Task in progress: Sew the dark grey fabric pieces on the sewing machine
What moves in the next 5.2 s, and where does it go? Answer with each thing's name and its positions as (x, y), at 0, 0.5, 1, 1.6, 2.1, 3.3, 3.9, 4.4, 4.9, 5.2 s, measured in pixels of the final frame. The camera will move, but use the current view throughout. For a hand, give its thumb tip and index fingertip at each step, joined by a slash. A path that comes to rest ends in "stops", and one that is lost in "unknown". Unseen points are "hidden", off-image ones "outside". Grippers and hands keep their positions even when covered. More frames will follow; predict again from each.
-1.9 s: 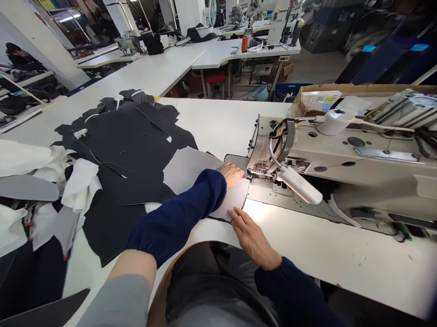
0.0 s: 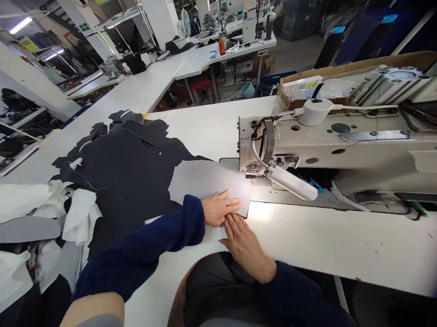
small grey fabric piece: (208, 186) (206, 182) (208, 172) (205, 166) (205, 166) outside hidden hidden hidden hidden
large dark grey fabric panel: (137, 173) (134, 170) (136, 170) (132, 171) (126, 174) (238, 265) hidden hidden hidden hidden
small grey fabric piece: (115, 234) (115, 234) (115, 234) (115, 234) (115, 234) (115, 234) (115, 234) (73, 268) (62, 266) (56, 278)
large dark grey fabric panel: hidden hidden hidden hidden hidden (126, 167) (126, 167) (126, 167) (122, 166) (149, 182)
left hand: (224, 216)/(241, 208) (226, 204)/(241, 200) (233, 190)/(243, 186) (237, 180)/(244, 173) (233, 187)/(242, 172) (201, 294)/(238, 309) outside (124, 275)/(125, 254) (105, 281)/(119, 270) (96, 285)/(94, 287)
right hand: (220, 236)/(223, 219) (218, 224)/(223, 208) (223, 206)/(227, 193) (230, 196)/(230, 186) (245, 205)/(243, 195) outside unknown

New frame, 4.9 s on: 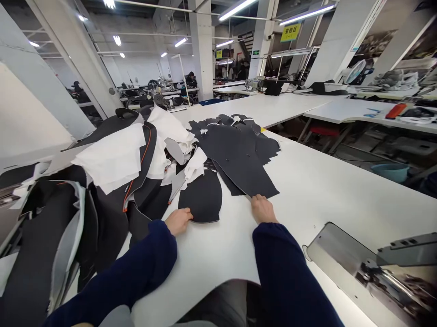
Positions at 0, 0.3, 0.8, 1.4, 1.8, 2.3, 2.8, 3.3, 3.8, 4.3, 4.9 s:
small grey fabric piece: (201, 196) (205, 203) (322, 282) (321, 269) (317, 254) (314, 239) (312, 234) (336, 252) (338, 254) (334, 241) (332, 240)
large dark grey fabric panel: (236, 159) (255, 188) (246, 180) (251, 181) (250, 177) (249, 173) (248, 172) (254, 176) (255, 174) (251, 174) (250, 174)
left hand: (186, 220)/(192, 221) (187, 218)/(185, 218) (344, 320)/outside (358, 307)/(352, 292) (351, 290)/(341, 281) (349, 270)/(341, 265) (351, 267)/(345, 262) (313, 296)/(333, 295) (313, 283)/(334, 300) (326, 278)/(348, 289) (331, 287)/(346, 293)
right hand: (253, 199)/(255, 203) (312, 287)/(306, 277) outside outside outside (337, 324)/(321, 321) (341, 323)/(326, 321) (334, 323)/(321, 309) (313, 317)/(316, 301) (341, 312)/(334, 292) outside/(350, 319)

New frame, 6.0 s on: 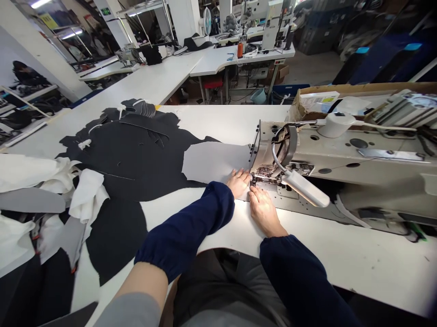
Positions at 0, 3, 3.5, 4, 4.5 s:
small grey fabric piece: (116, 236) (69, 259) (54, 247) (138, 205) (220, 218)
large dark grey fabric panel: hidden (107, 165) (98, 160) (88, 167) (138, 179)
left hand: (243, 184)/(250, 177) (149, 248)/(147, 227) (74, 260)/(92, 254) (211, 198)/(215, 201) (263, 213)/(258, 197)

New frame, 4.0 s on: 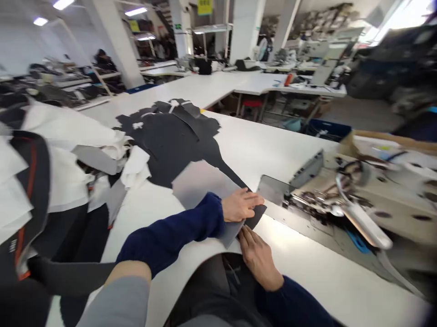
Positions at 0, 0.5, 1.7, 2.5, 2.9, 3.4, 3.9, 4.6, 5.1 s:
small grey fabric piece: (205, 193) (251, 220) (241, 191) (251, 198) (251, 192) (251, 187) (252, 180) (251, 176) (250, 176)
large dark grey fabric panel: (178, 150) (214, 171) (211, 158) (227, 163) (224, 163) (219, 160) (213, 159) (184, 152) (175, 152)
left hand: (250, 209)/(251, 212) (294, 242)/(290, 223) (280, 200)/(276, 200) (258, 228)/(276, 230) (258, 216)/(275, 221) (270, 213)/(281, 213) (278, 205)/(284, 203) (281, 199)/(286, 196) (283, 199)/(286, 195)
right hand: (246, 241)/(237, 233) (292, 291)/(278, 288) (282, 243)/(272, 244) (267, 248)/(266, 236) (261, 239)/(263, 228) (264, 228)/(266, 218) (272, 218)/(272, 209) (282, 258)/(283, 238) (282, 261)/(284, 240)

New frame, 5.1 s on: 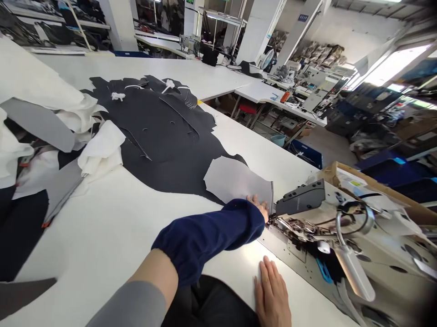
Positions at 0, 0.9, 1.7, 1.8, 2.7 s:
small grey fabric piece: (238, 183) (216, 215) (208, 225) (208, 224) (201, 230)
large dark grey fabric panel: (160, 141) (231, 198) (247, 213) stops
left hand: (265, 215)/(268, 210) (235, 240)/(246, 240) (260, 267)/(260, 258) (261, 268)/(260, 259) (254, 274)/(249, 263)
right hand: (255, 285)/(262, 263) (256, 252)/(249, 261) (247, 308)/(244, 287) (248, 309)/(245, 288) (316, 258)/(313, 262)

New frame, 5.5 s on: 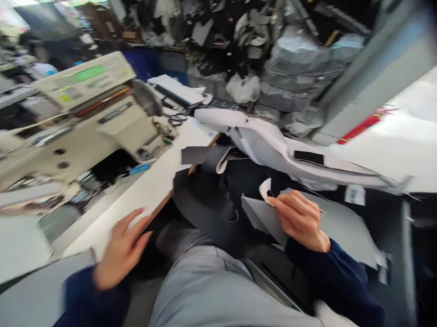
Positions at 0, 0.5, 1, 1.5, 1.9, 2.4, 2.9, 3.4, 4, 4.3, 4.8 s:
small grey fabric piece: (263, 213) (149, 234) hidden hidden outside outside outside outside outside outside outside
large dark grey fabric panel: (212, 204) (132, 259) hidden hidden outside outside outside outside outside outside outside
left hand: (147, 234)/(153, 219) (143, 260)/(150, 233) unknown
right hand: (278, 206)/(268, 201) (147, 254)/(125, 297) unknown

